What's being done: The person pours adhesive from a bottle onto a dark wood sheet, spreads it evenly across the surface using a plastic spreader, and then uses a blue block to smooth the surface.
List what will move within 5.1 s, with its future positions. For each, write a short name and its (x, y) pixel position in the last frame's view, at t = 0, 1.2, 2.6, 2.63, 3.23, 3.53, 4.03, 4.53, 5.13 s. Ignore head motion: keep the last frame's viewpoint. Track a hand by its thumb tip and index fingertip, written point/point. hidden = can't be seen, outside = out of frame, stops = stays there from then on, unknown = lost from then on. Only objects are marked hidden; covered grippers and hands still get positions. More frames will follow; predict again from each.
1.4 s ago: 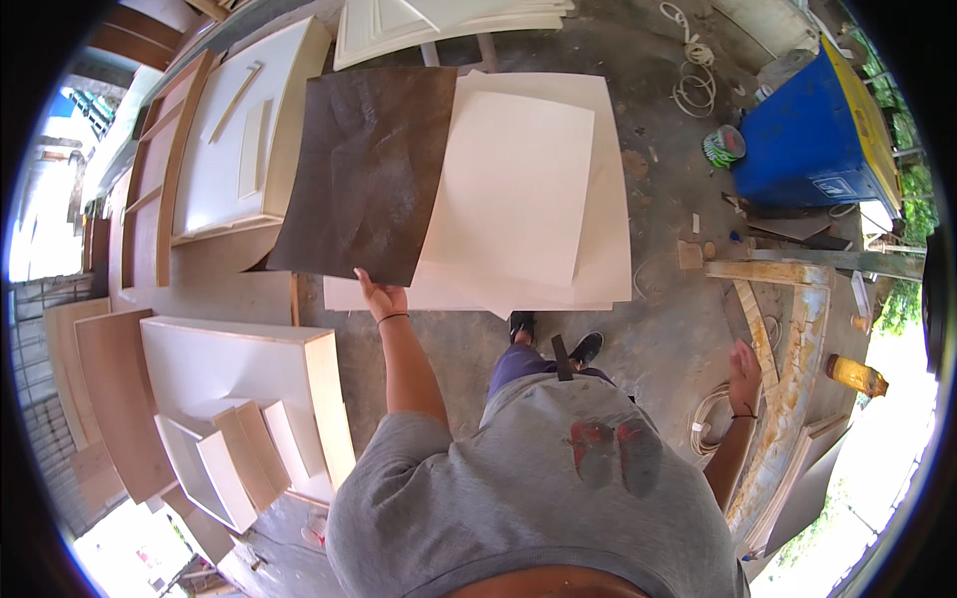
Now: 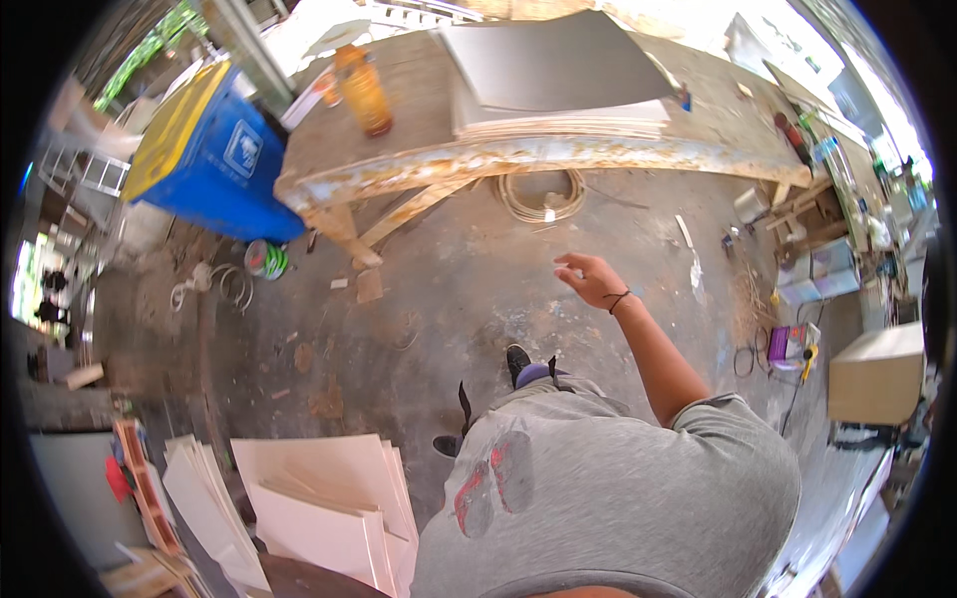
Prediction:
dark wood-grain sheet: (556, 64) (551, 52) (559, 88) (561, 87) (549, 69) (544, 74) (547, 84) (542, 89) (554, 88)
blue and red sanding block: (683, 97) (683, 97) (691, 104) (691, 112) (644, 15) (578, 46) (529, 38) (606, 80) (478, 76)
left hand: (401, 459)/(409, 460) (488, 139)/(447, 95) (447, 115)/(426, 129) (451, 110)/(432, 125) (459, 113)/(458, 121) (459, 116)/(458, 124) (461, 121)/(454, 126) (458, 118)/(448, 124) (463, 115)/(445, 120)
right hand: (559, 274)/(558, 264) (658, 123)/(668, 97) (678, 107)/(678, 106) (684, 110)/(685, 106) (659, 41)/(651, 24) (578, 69)/(575, 60) (520, 63)/(521, 52) (584, 107)/(599, 97) (459, 112)/(454, 95)

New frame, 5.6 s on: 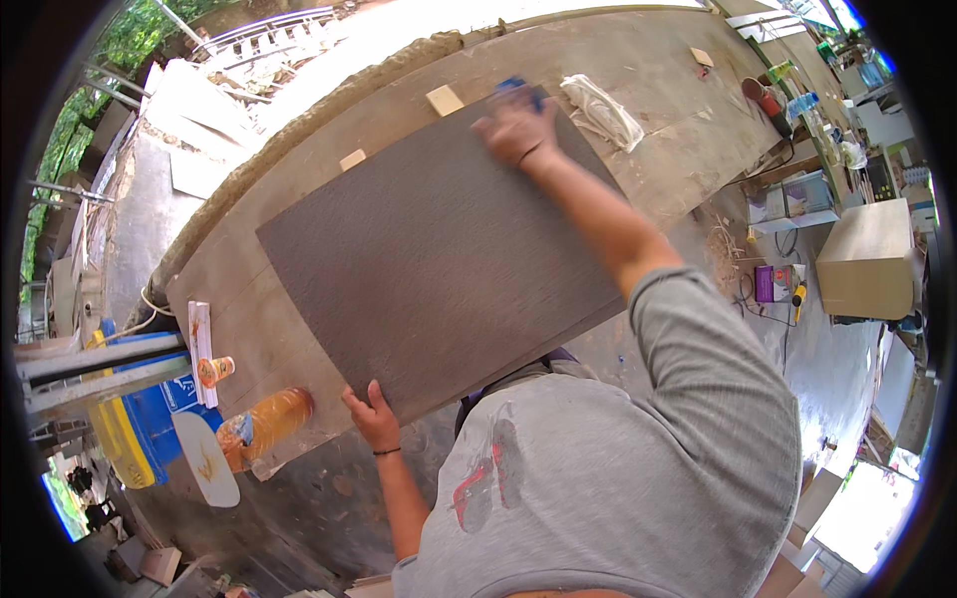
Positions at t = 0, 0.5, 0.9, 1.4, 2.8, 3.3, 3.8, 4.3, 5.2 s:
dark wood-grain sheet: (446, 262) (472, 237) (458, 253) stops
blue and red sanding block: (514, 94) hidden hidden hidden hidden hidden hidden hidden (664, 123)
orange adhesive bottle: (263, 426) (263, 426) (263, 426) (253, 429) (197, 288) (195, 256) (201, 234) (209, 209) (291, 280)
white plastic spreader: (206, 459) (206, 459) (206, 459) (206, 459) (714, 158) (720, 157) (735, 159) (730, 156) (412, 180)
left hand: (372, 382)/(351, 382) (364, 378)/(347, 382) (323, 406)/(324, 405) (248, 399)/(210, 422) (329, 305)/(310, 236) (328, 256)/(320, 220) (324, 268)/(325, 211) (337, 234)/(345, 177) (322, 329)/(232, 264)
right hand: (482, 123)/(493, 95) (616, 90)/(624, 77) (636, 112)/(629, 106) (606, 101)/(584, 84) (714, 156)/(691, 136) (727, 178)/(704, 154) (735, 185)/(717, 160) (730, 183)/(715, 159) (427, 160)/(425, 146)

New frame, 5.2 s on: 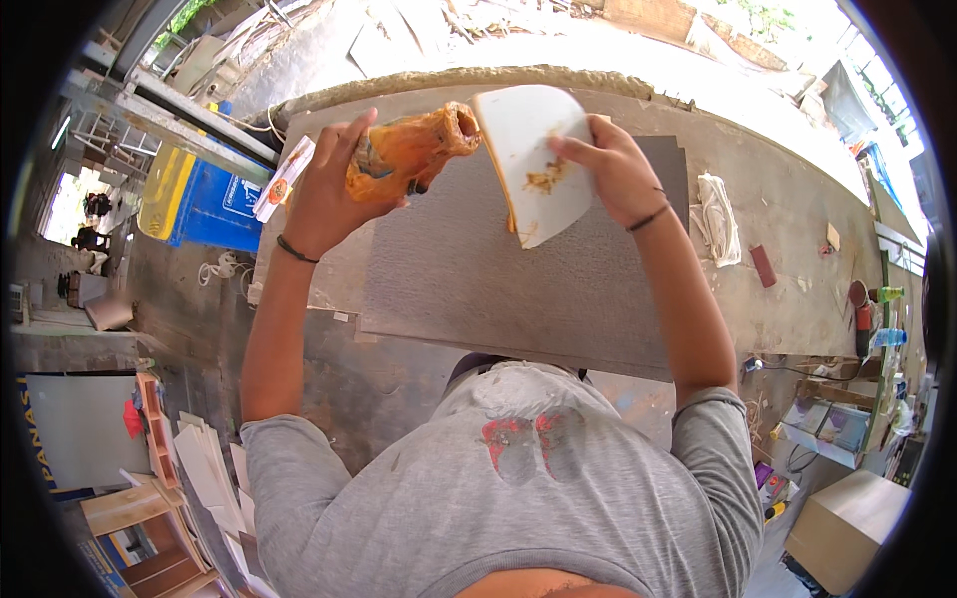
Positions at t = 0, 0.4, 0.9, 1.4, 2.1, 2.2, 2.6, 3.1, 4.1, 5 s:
dark wood-grain sheet: (523, 257) (523, 257) (523, 257) (523, 257) (523, 257) (523, 257) (542, 247) (543, 245) (540, 245) (548, 240)
orange adhesive bottle: (401, 154) (293, 177) (287, 238) (285, 236) (278, 248) stops
white plastic spreader: (535, 161) (592, 185) (604, 210) (604, 212) (607, 238) (602, 250) (610, 257) (581, 224) (457, 201) (467, 160)
left hand: (395, 203)/(372, 112) (320, 194)/(270, 155) (306, 234)/(268, 231) (301, 236)/(274, 238) (282, 248)/(260, 271) (293, 249)/(275, 268) (396, 243)/(383, 244) (399, 248)/(393, 254) (416, 252)/(403, 255) (433, 259)/(405, 258)
right hand: (551, 145)/(559, 139) (596, 173)/(604, 164) (598, 206)/(602, 185) (604, 208)/(598, 184) (621, 228)/(619, 208) (614, 239)/(616, 219) (609, 250)/(613, 229) (594, 207)/(585, 189) (431, 183)/(408, 171) (453, 139)/(432, 125)

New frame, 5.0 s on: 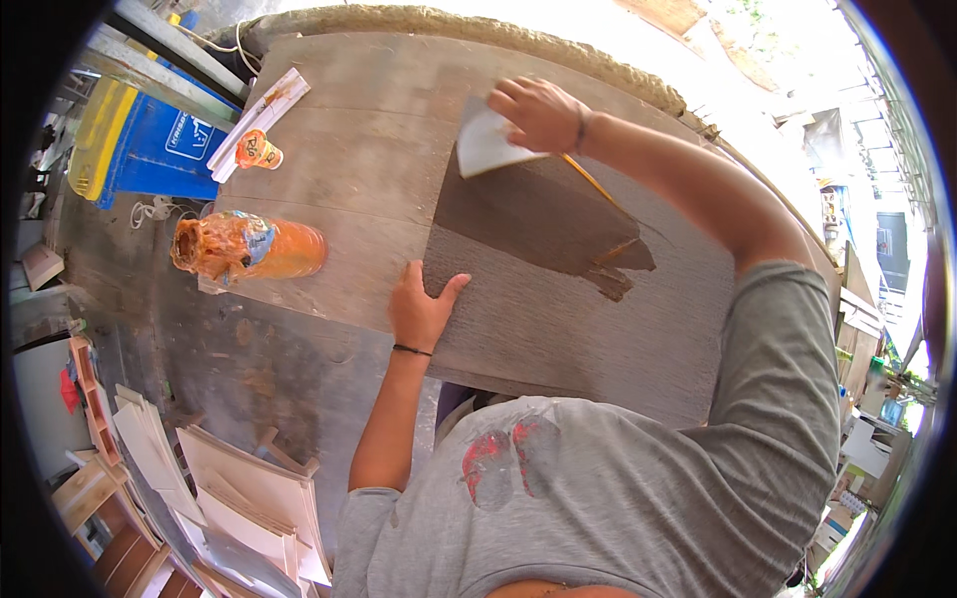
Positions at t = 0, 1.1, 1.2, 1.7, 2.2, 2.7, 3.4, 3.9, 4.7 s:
dark wood-grain sheet: (580, 262) (569, 275) (563, 273) (564, 272) (564, 282) (562, 266) (559, 272) (567, 256) (566, 264)
white plastic spreader: (493, 141) (596, 246) (572, 195) (611, 144) (602, 126) (652, 298) (678, 146) (652, 313) (713, 159)
left hand: (467, 278)/(422, 265) (465, 278)/(419, 263) (460, 280)/(417, 268) (457, 277)/(417, 269) (457, 277)/(416, 269) (458, 274)/(412, 260) (418, 260)/(405, 260) (426, 259)/(399, 268) (445, 268)/(403, 263)
right hand: (514, 128)/(493, 104) (618, 238)/(615, 213) (596, 188)/(592, 162) (629, 146)/(641, 110) (614, 120)/(622, 94) (672, 292)/(675, 269) (680, 159)/(711, 137) (666, 321)/(679, 299) (720, 167)/(741, 155)

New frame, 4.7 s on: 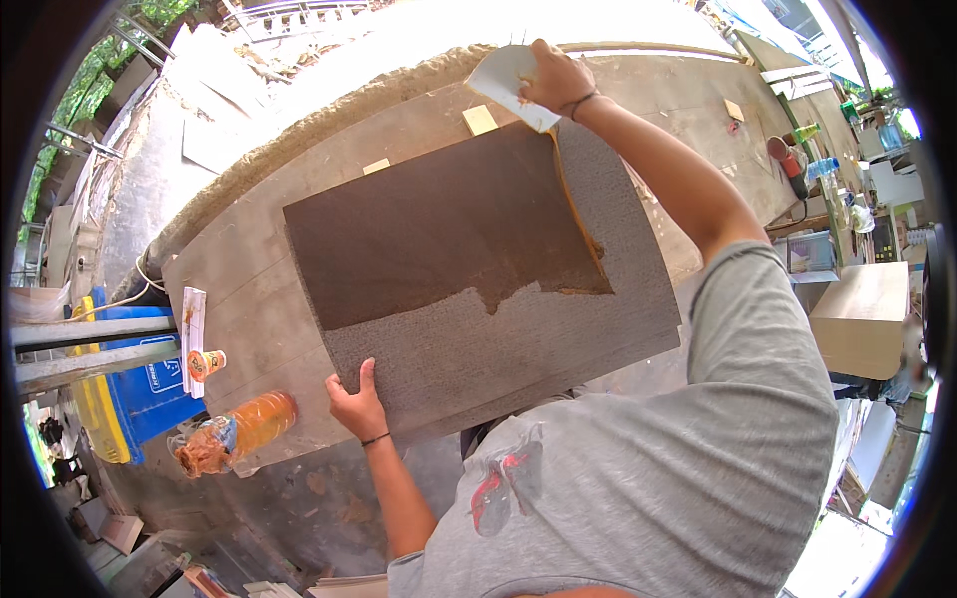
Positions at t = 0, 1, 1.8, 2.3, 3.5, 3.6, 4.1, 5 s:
dark wood-grain sheet: (481, 272) (485, 268) (473, 275) (489, 270) (472, 289) (472, 290) (468, 301) (472, 294)
white plastic spreader: (513, 85) (643, 56) (565, 215) (663, 103) (557, 223) (530, 268) (575, 239) (569, 273)
left hand: (370, 360)/(343, 376) (369, 361)/(341, 378) (369, 361)/(344, 369) (366, 359)/(341, 369) (384, 378)/(362, 382) (383, 392)/(369, 406) (374, 402)/(362, 419) (370, 415)/(361, 406)
right hand: (524, 86)/(534, 56) (642, 50)/(669, 34) (580, 213)/(596, 190) (657, 102)/(693, 90) (567, 225)/(605, 190) (542, 258)/(566, 223) (605, 272)/(608, 236) (587, 289)/(586, 274)

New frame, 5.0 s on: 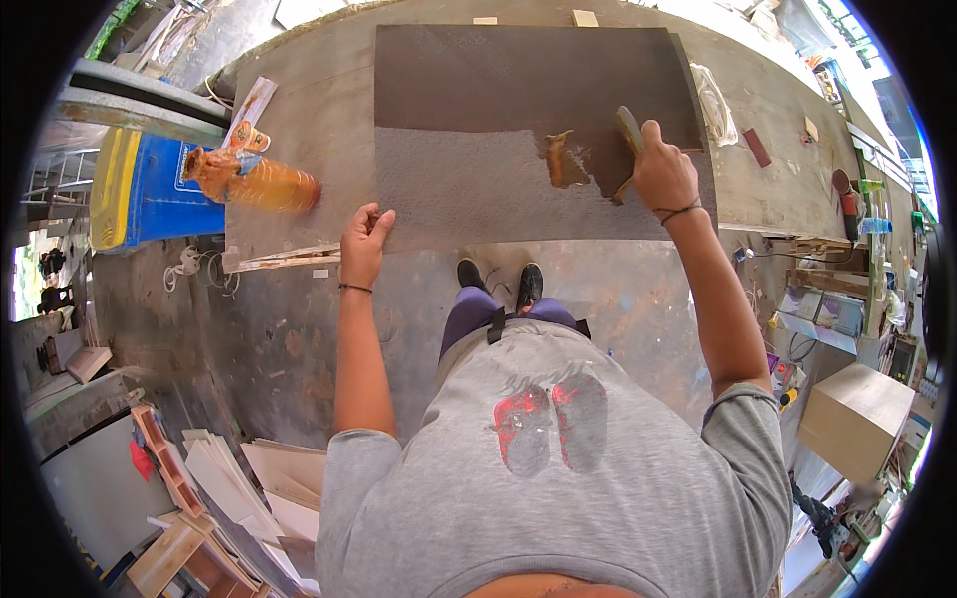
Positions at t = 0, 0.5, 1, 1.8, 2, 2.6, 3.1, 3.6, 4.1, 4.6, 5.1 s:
dark wood-grain sheet: (535, 135) (505, 149) (505, 143) (506, 146) (515, 140) (505, 150) stops
white plastic spreader: (631, 135) (571, 124) (490, 128) (323, 128) (490, 153) (526, 169) (373, 184) (446, 205) (429, 166) (388, 238) (461, 171)
left hand: (390, 214)/(384, 209) (409, 238)/(409, 252) (405, 218)/(405, 239) (404, 233)/(408, 241) (408, 232)/(412, 248) (413, 236)/(419, 245) (423, 238)/(426, 239) (422, 235)/(420, 239) (393, 228)/(405, 231) (392, 159)/(400, 166) (391, 161)/(399, 164)
right hand: (643, 155)/(646, 142) (565, 146)/(577, 124) (475, 127)/(490, 110) (375, 168)/(356, 139) (485, 180)/(472, 159) (511, 163)/(524, 161) (390, 208)/(397, 200) (460, 219)/(443, 189) (447, 190)/(441, 174) (416, 259)/(402, 247) (489, 211)/(454, 180)

